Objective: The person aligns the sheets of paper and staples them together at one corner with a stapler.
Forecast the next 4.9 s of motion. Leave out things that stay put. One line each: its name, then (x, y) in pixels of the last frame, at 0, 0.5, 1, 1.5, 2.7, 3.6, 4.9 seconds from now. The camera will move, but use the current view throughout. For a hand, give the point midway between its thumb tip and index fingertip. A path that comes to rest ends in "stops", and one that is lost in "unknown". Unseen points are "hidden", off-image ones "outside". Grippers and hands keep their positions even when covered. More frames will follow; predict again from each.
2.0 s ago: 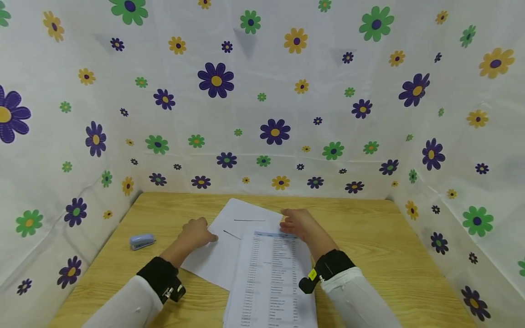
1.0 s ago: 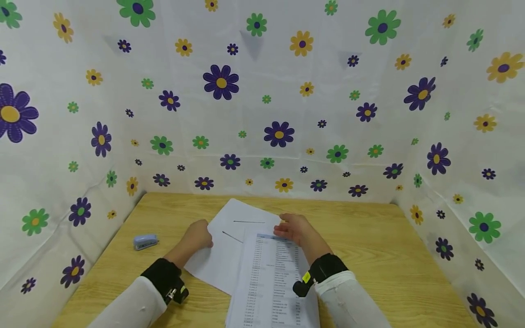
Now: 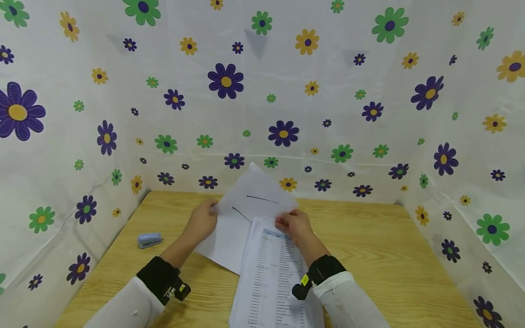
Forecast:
white sheet with two black lines: (244, 216) (250, 200) (267, 186) (280, 219) (280, 276) stops
left hand: (211, 204) (214, 190) (228, 184) (240, 199) (242, 251) (236, 248) (240, 245)
right hand: (273, 208) (281, 190) (294, 183) (305, 198) (304, 252) (309, 255) (304, 253)

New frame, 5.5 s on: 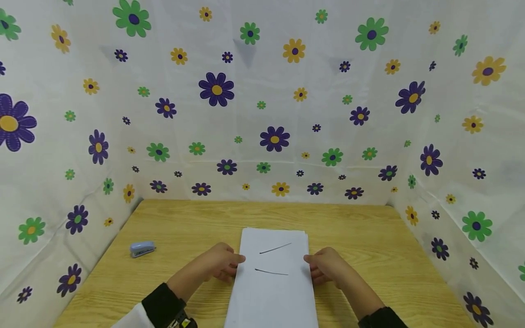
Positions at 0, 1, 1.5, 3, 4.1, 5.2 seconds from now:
white sheet with two black lines: (272, 278) (275, 277) (275, 263) (283, 209) (286, 207) (279, 238)
stack of printed paper sheets: (272, 281) (275, 279) (273, 266) (284, 212) (287, 211) (280, 240)
left hand: (233, 251) (242, 252) (242, 237) (248, 202) (251, 205) (243, 230)
right hand: (297, 254) (297, 254) (296, 243) (298, 206) (302, 210) (298, 232)

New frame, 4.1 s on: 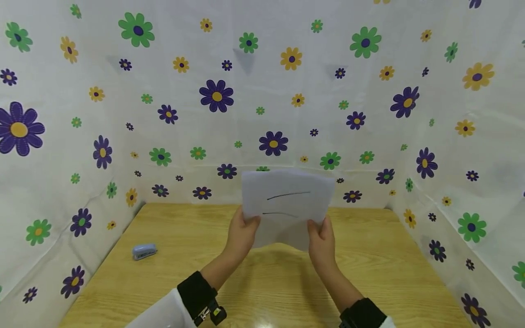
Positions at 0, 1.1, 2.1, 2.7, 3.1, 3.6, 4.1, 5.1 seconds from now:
white sheet with two black lines: (285, 210) (278, 240) (278, 259) (278, 256) (277, 252) stops
stack of printed paper sheets: (285, 212) (278, 242) (278, 261) (278, 258) (277, 253) stops
left hand: (250, 208) (243, 232) (238, 247) (240, 246) (240, 242) (242, 248) (240, 254) (159, 240)
right hand: (300, 213) (297, 234) (298, 248) (281, 255) (267, 281) stops

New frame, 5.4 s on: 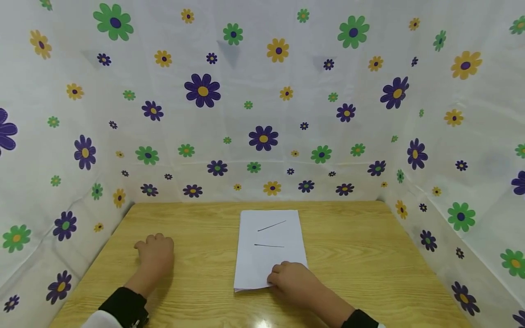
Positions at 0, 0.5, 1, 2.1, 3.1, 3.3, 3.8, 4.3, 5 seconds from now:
small light blue stapler: hidden hidden (206, 261) (221, 261) (226, 267) (226, 268) (228, 266) (224, 272) (240, 283)
left hand: (165, 244) (204, 254) (202, 232) (214, 254) (221, 260) (222, 260) (223, 258) (219, 265) (234, 277)
right hand: (263, 278) (263, 279) (263, 279) (256, 268) (252, 272) (252, 272) (251, 273) (252, 268) (250, 268)

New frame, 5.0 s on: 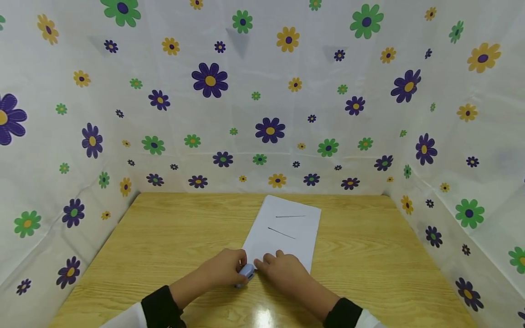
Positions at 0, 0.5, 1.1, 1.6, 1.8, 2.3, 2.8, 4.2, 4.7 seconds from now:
small light blue stapler: (245, 273) (245, 271) (243, 269) (234, 263) (235, 264) (237, 269) (241, 272) hidden hidden
left hand: (239, 267) (242, 265) (238, 264) (229, 257) (229, 258) (230, 265) (235, 269) (263, 255) (266, 259)
right hand: (254, 260) (253, 260) (252, 263) (254, 264) (254, 263) (255, 265) (261, 265) (267, 271) (269, 271)

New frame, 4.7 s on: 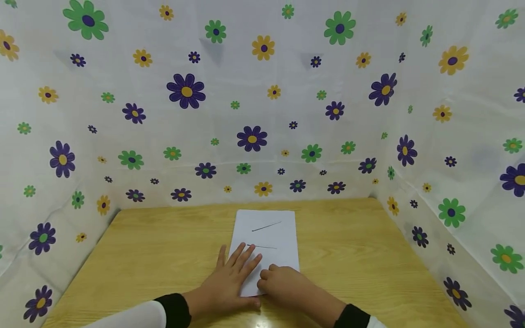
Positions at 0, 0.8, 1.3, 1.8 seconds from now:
small light blue stapler: hidden (228, 287) (218, 294) (216, 283)
left hand: (252, 271) (234, 265) (223, 273) (217, 257)

